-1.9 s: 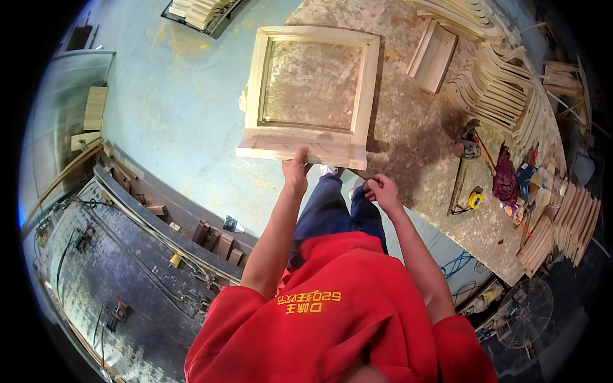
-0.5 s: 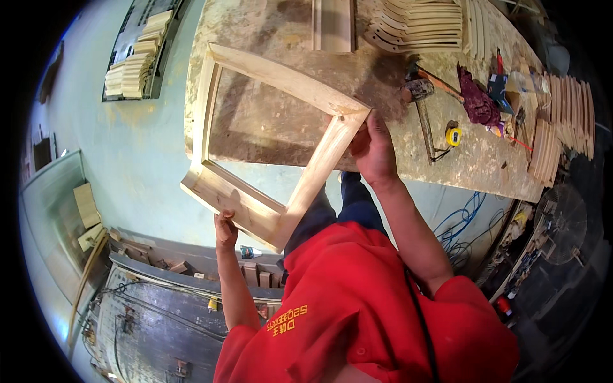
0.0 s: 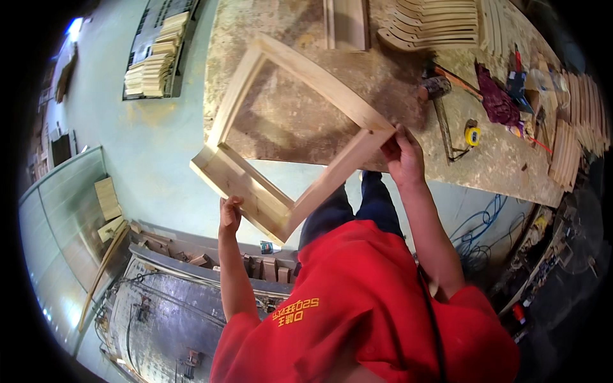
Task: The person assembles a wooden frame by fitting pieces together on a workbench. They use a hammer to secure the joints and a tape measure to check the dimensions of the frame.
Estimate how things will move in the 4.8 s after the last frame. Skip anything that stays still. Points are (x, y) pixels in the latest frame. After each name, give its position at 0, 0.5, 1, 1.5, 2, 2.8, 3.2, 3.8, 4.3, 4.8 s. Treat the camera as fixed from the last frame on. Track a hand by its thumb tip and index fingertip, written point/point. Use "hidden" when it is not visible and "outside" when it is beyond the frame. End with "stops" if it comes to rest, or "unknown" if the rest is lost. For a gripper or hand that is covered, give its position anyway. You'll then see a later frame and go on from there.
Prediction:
wooden frame with curved wide rail: (287, 136) (297, 144) (309, 137) (307, 120) (309, 119) (304, 123) stops
left hand: (236, 198)/(236, 201) (237, 187)/(237, 189) (242, 162)/(239, 162) (240, 123)/(236, 123) (233, 151)/(232, 146) (295, 223)/(291, 218) (315, 248)/(312, 244) (352, 253)/(347, 251) (343, 251)/(340, 249) (269, 254)/(269, 251)
right hand: (401, 130)/(396, 124) (394, 182)/(390, 177) (390, 184)/(391, 183) (389, 178)/(388, 177) (401, 180)/(402, 177) (401, 162)/(401, 157) (361, 148)/(357, 145) (367, 142)/(369, 139) (374, 135)/(376, 133) (311, 147)/(315, 139)

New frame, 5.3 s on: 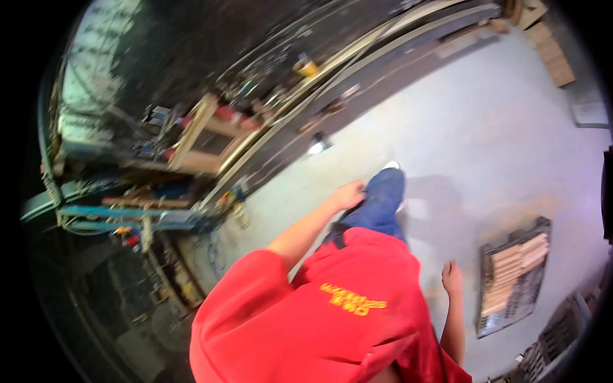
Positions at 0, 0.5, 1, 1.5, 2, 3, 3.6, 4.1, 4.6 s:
left hand: (362, 196)/(363, 189) (419, 110)/(415, 111) (477, 82)/(484, 90) (530, 61)/(528, 64) (533, 62)/(529, 65) (518, 95)/(518, 99) (343, 162)/(341, 160) (220, 168)/(221, 164) (198, 148)/(202, 139)
right hand: (448, 265)/(448, 270) (535, 88)/(536, 92) unknown

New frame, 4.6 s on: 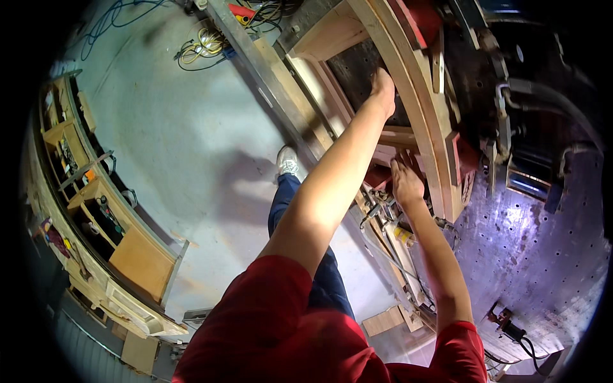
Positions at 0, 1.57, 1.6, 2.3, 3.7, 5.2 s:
wooden frame with curved wide rail: (359, 86) (159, 309) (157, 311) (95, 310) (84, 243) (86, 251)
left hand: (379, 59)/(392, 62) (154, 345)/(145, 334) (153, 348)/(143, 338) (123, 340)/(118, 333) (99, 260)/(103, 262) (99, 271)/(110, 274)
right hand: (392, 178)/(394, 161) (205, 226)/(215, 188) (185, 227)/(198, 192) (64, 257)/(75, 258) (80, 243)/(79, 235) (57, 214)/(56, 211)

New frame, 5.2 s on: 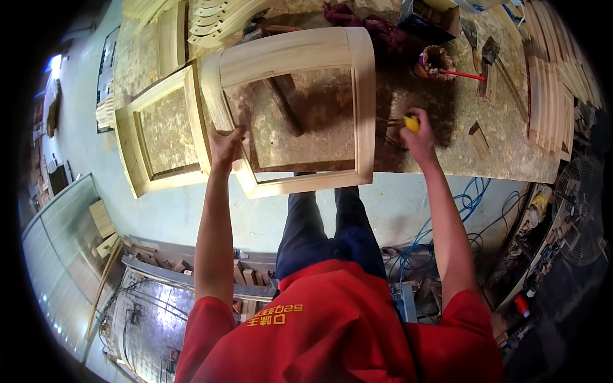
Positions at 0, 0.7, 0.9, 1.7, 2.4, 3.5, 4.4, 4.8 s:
wooden frame with curved wide rail: (295, 115) (319, 171) (270, 205) (300, 130) (298, 147) (298, 147) (305, 146) (304, 147)
yellow tape measure: (412, 123) (408, 172) (356, 198) (360, 222) (363, 242) (418, 167) (416, 173) (416, 173)
left hand: (246, 126)/(231, 121) (262, 182)/(251, 174) (219, 225)/(212, 218) (249, 135)/(230, 133) (357, 235)/(360, 233) (244, 191)/(245, 188) (239, 191)/(239, 190) (238, 192)/(239, 190)
right hand: (398, 126)/(407, 115) (392, 170)/(393, 166) (338, 203)/(337, 194) (386, 135)/(388, 132) (357, 243)/(357, 226) (415, 167)/(415, 165) (411, 173)/(411, 171) (411, 173)/(412, 171)

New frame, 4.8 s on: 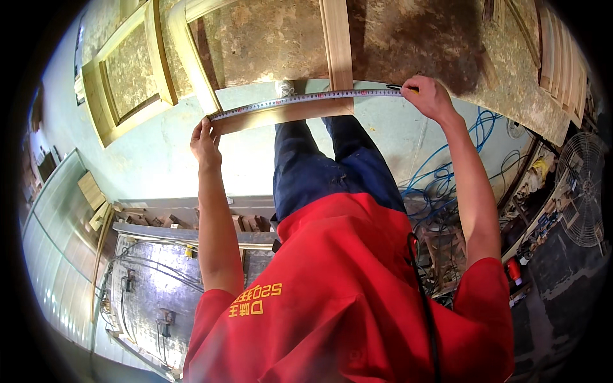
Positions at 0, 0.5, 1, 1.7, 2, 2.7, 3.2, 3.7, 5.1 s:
wooden frame with curved wide rail: (268, 48) (261, 47) (254, 53) (250, 45) (250, 41) (233, 81) (285, 57) outside outside
yellow tape measure: (412, 90) (412, 86) (416, 12) (410, 5) (409, 5) hidden hidden (431, 44) (431, 44)
left hand: (205, 120)/(206, 119) (196, 126)/(207, 118) (227, 123)/(208, 112) (223, 128)/(207, 119) (222, 129)/(208, 119) (185, 110)/(209, 111) (190, 151)/(209, 122) (138, 98)/(103, 77) unknown
right hand: (406, 90)/(407, 90) (404, 85)/(406, 86) (404, 11)/(409, 13) (401, 6)/(404, 9) (400, 5)/(406, 9) (417, 17)/(426, 14) (380, 25)/(380, 25) outside outside

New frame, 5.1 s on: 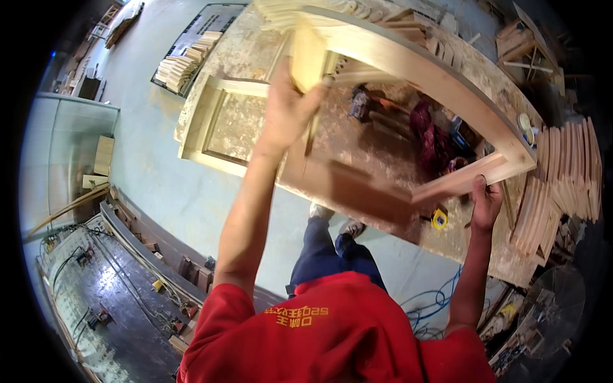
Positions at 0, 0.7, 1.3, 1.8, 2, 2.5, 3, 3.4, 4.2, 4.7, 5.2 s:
wooden frame with curved wide rail: (230, 124) (230, 124) (230, 124) (230, 124) (230, 124) (230, 124) (230, 124) (230, 130) (130, 222) (167, 335) (191, 355)
wooden frame with curved wide rail: (402, 124) (342, 206) (340, 207) (340, 208) (340, 208) (345, 209) (361, 160) (388, 154) hidden hidden hidden
left hand: (330, 83)/(316, 74) (273, 238)/(295, 222) (297, 236)/(301, 230) (292, 236)/(288, 230) (284, 241)/(277, 235) (292, 241)/(285, 239) (302, 193)/(299, 192) (228, 167)/(235, 171) (150, 241)/(146, 221) (178, 324)/(183, 317) (220, 352)/(223, 348)
right hand: (479, 181)/(472, 174) (400, 247)/(410, 231) (410, 243)/(409, 232) (398, 212)/(400, 214) (400, 212)/(403, 214) (405, 213)/(406, 215) (418, 173)/(423, 177) (421, 167)/(433, 172) (199, 131)/(205, 120) (163, 305)/(164, 311) (211, 341)/(211, 340)

